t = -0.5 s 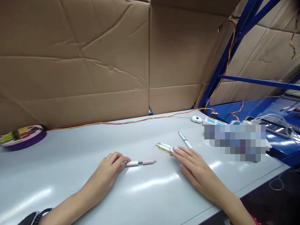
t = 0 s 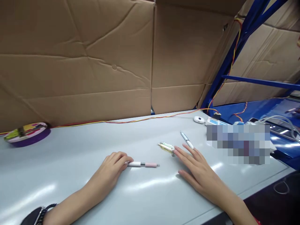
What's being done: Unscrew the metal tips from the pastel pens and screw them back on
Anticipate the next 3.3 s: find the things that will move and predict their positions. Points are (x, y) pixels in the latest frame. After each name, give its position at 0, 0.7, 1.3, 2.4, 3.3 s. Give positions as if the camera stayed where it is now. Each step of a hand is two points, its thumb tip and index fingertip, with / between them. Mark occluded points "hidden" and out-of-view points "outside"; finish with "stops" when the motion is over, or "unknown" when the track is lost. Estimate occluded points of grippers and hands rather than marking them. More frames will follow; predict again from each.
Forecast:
pink and white pen: (135, 164) (138, 172) (148, 186) (151, 192) (151, 196)
metal pen tip: (158, 166) (162, 178) (173, 190) (176, 187) (178, 194)
left hand: (125, 164)/(133, 165) (128, 167)/(135, 170) (134, 182)/(138, 186) (139, 195)/(138, 202) (139, 197)/(136, 202)
right hand: (180, 170)/(172, 153) (187, 170)/(181, 170) (183, 192)/(177, 196) (180, 188)/(178, 183) (175, 203)/(173, 193)

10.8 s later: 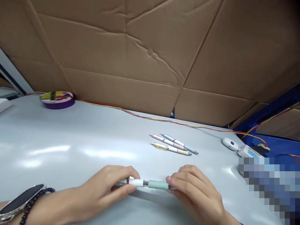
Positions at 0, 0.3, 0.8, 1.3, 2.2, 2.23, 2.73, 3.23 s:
green and white pen: (138, 183) (138, 183) (133, 185) hidden hidden hidden (132, 187) (127, 188)
metal pen tip: (171, 186) (177, 191) (158, 192) (158, 187) (169, 178) stops
left hand: (136, 185)/(138, 186) (134, 183)/(139, 190) (131, 191)/(150, 190) (128, 184)/(148, 187) (131, 186)/(148, 187) (130, 186)/(148, 187) (129, 194)/(147, 181) (129, 195)/(144, 176)
right hand: (173, 188)/(168, 184) (178, 198)/(174, 194) (159, 188)/(156, 199) (157, 187)/(154, 194) (165, 179)/(176, 182) (165, 182)/(174, 181) (164, 190)/(158, 197) (161, 198)/(155, 207)

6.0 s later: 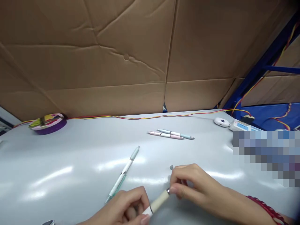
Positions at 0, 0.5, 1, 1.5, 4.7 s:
yellow and white pen: (149, 211) (147, 219) outside (146, 210) (125, 163)
metal pen tip: (169, 191) (169, 194) (168, 195) (163, 199) hidden
left hand: (156, 214)/(144, 220) (159, 218)/(146, 223) outside (139, 224)/outside (130, 163)/(135, 162)
right hand: (168, 189)/(173, 196) (168, 193)/(172, 200) (173, 197)/(168, 198) (161, 201)/(158, 198) (158, 159)/(156, 164)

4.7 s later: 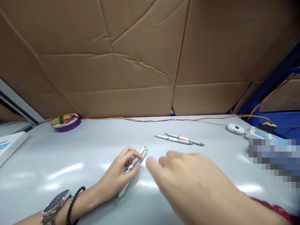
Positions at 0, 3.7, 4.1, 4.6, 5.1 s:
pink and white pen: (173, 139) (156, 216) (152, 215) (151, 213) (115, 186)
yellow and white pen: (133, 164) (130, 171) stops
metal pen tip: (191, 144) (167, 199) (167, 197) (167, 196) (174, 179)
left hand: (137, 165)/(142, 164) outside/(164, 201) outside/(164, 200) unknown
right hand: (166, 163)/(164, 168) (169, 198)/(166, 203) (166, 193)/(165, 202) (166, 190)/(169, 204) (186, 154)/(189, 162)

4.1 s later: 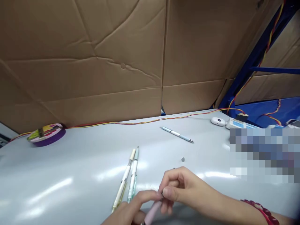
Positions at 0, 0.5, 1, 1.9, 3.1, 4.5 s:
pink and white pen: (150, 217) (148, 215) (107, 194) (114, 160) (114, 171) (118, 176)
blue and white pen: (177, 134) (177, 134) (177, 134) (176, 134) (175, 135) (171, 142)
metal pen tip: (163, 196) (163, 195) (169, 177) (175, 157) stops
right hand: (161, 192)/(161, 201) (161, 189)/(165, 203) (177, 151)/(181, 158) (194, 143)/(192, 143) (190, 141)/(190, 144) (194, 131)/(206, 147)

